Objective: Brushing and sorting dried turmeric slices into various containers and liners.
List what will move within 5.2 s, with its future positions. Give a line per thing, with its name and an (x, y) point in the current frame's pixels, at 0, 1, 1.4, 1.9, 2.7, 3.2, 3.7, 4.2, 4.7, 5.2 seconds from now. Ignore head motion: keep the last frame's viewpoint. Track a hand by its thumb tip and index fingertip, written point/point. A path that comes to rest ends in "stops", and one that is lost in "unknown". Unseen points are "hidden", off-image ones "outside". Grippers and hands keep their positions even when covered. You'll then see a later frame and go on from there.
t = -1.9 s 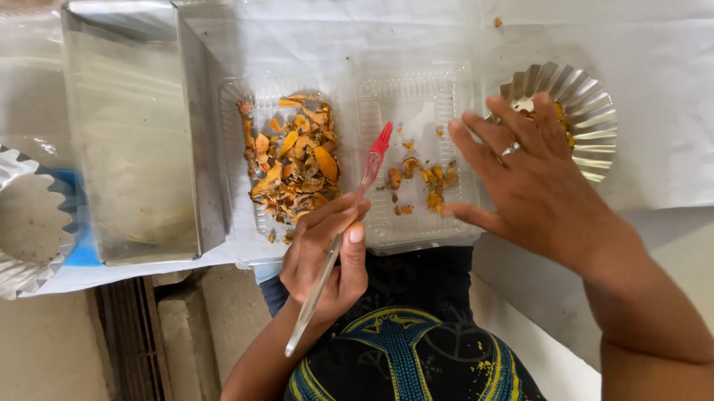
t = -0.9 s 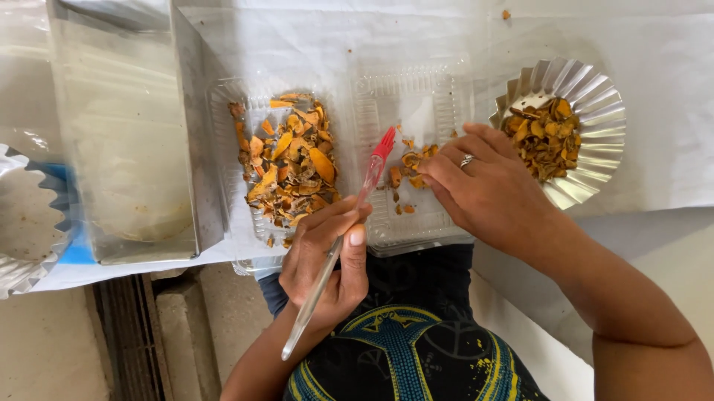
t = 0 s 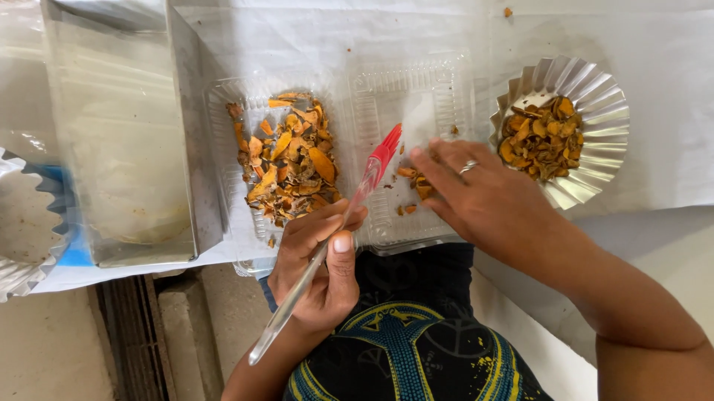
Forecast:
red silicone brush with clear handle: (336, 232) (356, 247) (361, 241) (331, 232) (331, 229) (330, 228) (328, 226) (310, 224) stops
pinch of dried turmeric slices: (419, 182) (462, 133) (452, 140) (570, 134) hidden hidden hidden hidden hidden hidden
pinch of small turmeric bits: hidden (419, 191) (419, 191) (419, 191) (419, 191) (419, 191) (406, 181) (417, 185) (428, 189) (421, 164)
left hand: (343, 241)/(336, 221) (349, 276)/(344, 258) (371, 244)/(375, 231) (335, 236)/(336, 222) (344, 230)/(342, 216) (344, 231)/(342, 216) (341, 227)/(339, 209) (316, 231)/(306, 212) (317, 229)/(311, 211) (321, 228)/(315, 211)
right hand: (425, 201)/(415, 152) (469, 137)/(460, 112) (453, 156)/(446, 131) (570, 144)/(576, 119) (435, 202)/(423, 158) (416, 229)/(417, 158) (396, 225)/(403, 145) (401, 182)/(388, 140) (442, 174)/(421, 153) (444, 165)/(449, 170)

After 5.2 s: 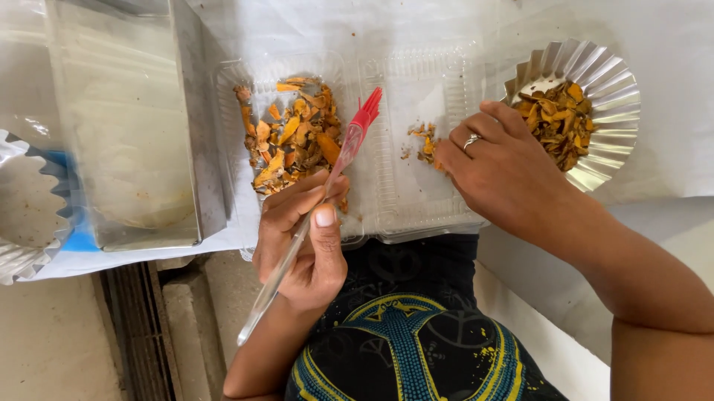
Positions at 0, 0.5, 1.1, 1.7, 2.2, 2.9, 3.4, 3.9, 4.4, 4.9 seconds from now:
red silicone brush with clear handle: (319, 205) (319, 206) (323, 207) (326, 213) (380, 244) (346, 217) (337, 215) stops
pinch of small turmeric bits: (427, 145) (420, 140) (431, 153) (438, 167) (487, 123) (580, 104) hidden hidden hidden hidden
left hand: (325, 210)/(319, 193) (324, 211)/(320, 193) (328, 212)/(319, 195) (333, 214)/(332, 199) (380, 261)/(375, 244) (356, 220)/(354, 203) (348, 216)/(341, 201) stops
right hand: (449, 151)/(454, 156) (412, 179)/(406, 140) (479, 169)/(421, 155) (446, 158)/(434, 159) (487, 116)/(478, 100) (572, 99)/(574, 89) (436, 154)/(438, 139) (474, 152)/(449, 139) (456, 187)/(448, 153) (461, 169)/(452, 144)

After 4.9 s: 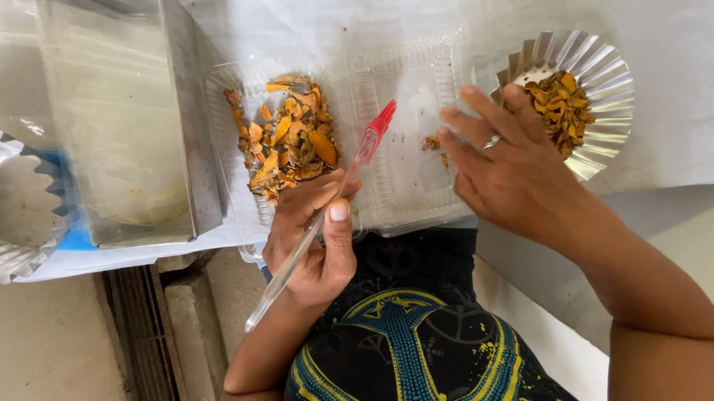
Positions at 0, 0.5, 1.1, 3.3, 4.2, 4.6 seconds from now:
red silicone brush with clear handle: (328, 207) (329, 206) (330, 208) (341, 218) (366, 242) (336, 227)
single small turmeric piece: hidden hidden hidden outside (455, 108) (565, 102)
left hand: (339, 206)/(334, 190) (339, 206)/(334, 190) (340, 207)/(336, 191) (352, 219)/(348, 205) (361, 272)/(359, 249) (340, 231)/(335, 217)
right hand: (454, 161)/(444, 136) (444, 157)/(441, 142) (451, 171)/(419, 138) outside (466, 114)/(455, 102) (567, 113)/(573, 102)

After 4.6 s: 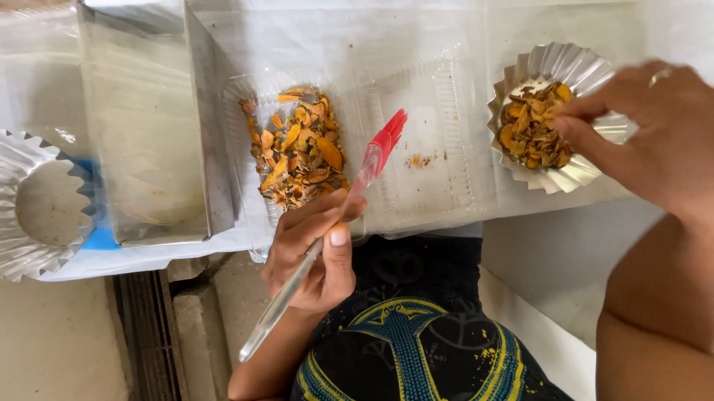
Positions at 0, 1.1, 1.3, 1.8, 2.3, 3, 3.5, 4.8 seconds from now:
red silicone brush with clear handle: (336, 223) (333, 211) (334, 212) (335, 212) (336, 213) (357, 253) (342, 232) (332, 168)
pinch of turmeric crumbs: (418, 162) (418, 162) (414, 167) (411, 165) (405, 163) (452, 136) (533, 124) hidden
left hand: (340, 227)/(336, 214) (346, 208)/(342, 198) (346, 208)/(344, 197) (348, 207)/(344, 197) (348, 203)/(348, 191) (352, 274)/(350, 256) (343, 245)/(335, 228) (319, 210)/(340, 167)
right hand: (557, 121)/(563, 112) (428, 186)/(432, 154) (424, 174)/(426, 159) (424, 169)/(413, 155) (415, 158)/(423, 160) (460, 132)/(460, 133) (538, 129)/(547, 117) (392, 249)/(389, 213)

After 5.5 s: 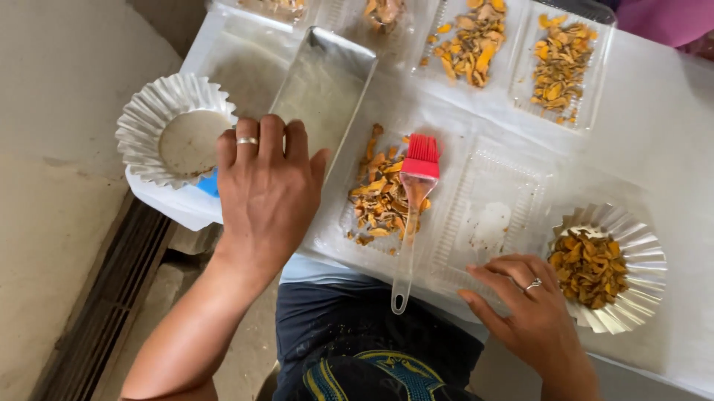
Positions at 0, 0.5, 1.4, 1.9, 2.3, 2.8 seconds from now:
small clear plastic bag: hidden (234, 196) (273, 199) (524, 315) (498, 314) (482, 212)
left hand: (323, 150)/(288, 131) (253, 170)/(248, 142) (212, 234)/(197, 210) (464, 331)/(484, 288) (424, 289)/(428, 204) outside
right hand: (463, 294)/(471, 269) (493, 298)/(502, 275) (702, 170)/outside (560, 321)/(537, 309) (514, 327)/(507, 320) (476, 202)/(541, 204)

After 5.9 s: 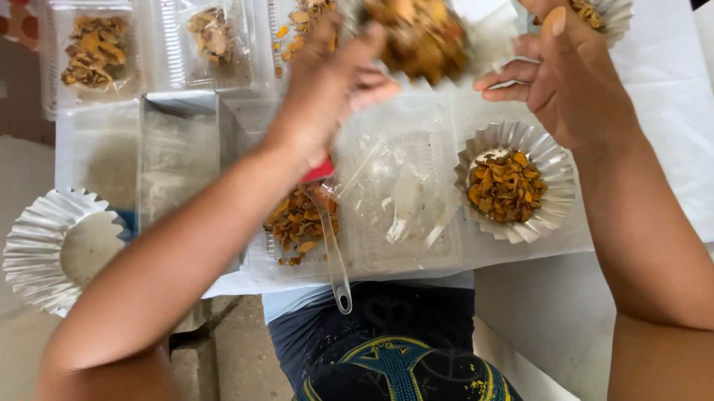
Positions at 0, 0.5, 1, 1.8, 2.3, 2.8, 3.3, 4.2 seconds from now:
small clear plastic bag: (396, 195) (396, 195) (396, 195) (396, 195) (396, 195) (396, 195) (396, 195) (426, 219)
fluted metal tin of turmeric slices: (430, 36) (685, 44) (676, 42) (658, 29) (655, 16) (606, 43) (591, 64) (591, 64)
fluted metal tin of turmeric slices: (589, 16) (589, 16) (589, 16) (562, 23) (517, 36) stops
left hand: (381, 33)/(368, 14) (427, 78)/(412, 34) (356, 139)/(355, 98) (372, 180)/(369, 133) (355, 239)/(363, 185) (364, 294)/(360, 264) (359, 174)/(343, 131) (395, 251)/(378, 257)
right hand: (554, 30)/outside outside (712, 43)/outside (564, 62)/(563, 43) (633, 44)/(654, 17) (592, 55)/(610, 49) (485, 215)/(491, 183) (362, 243)/(494, 169)

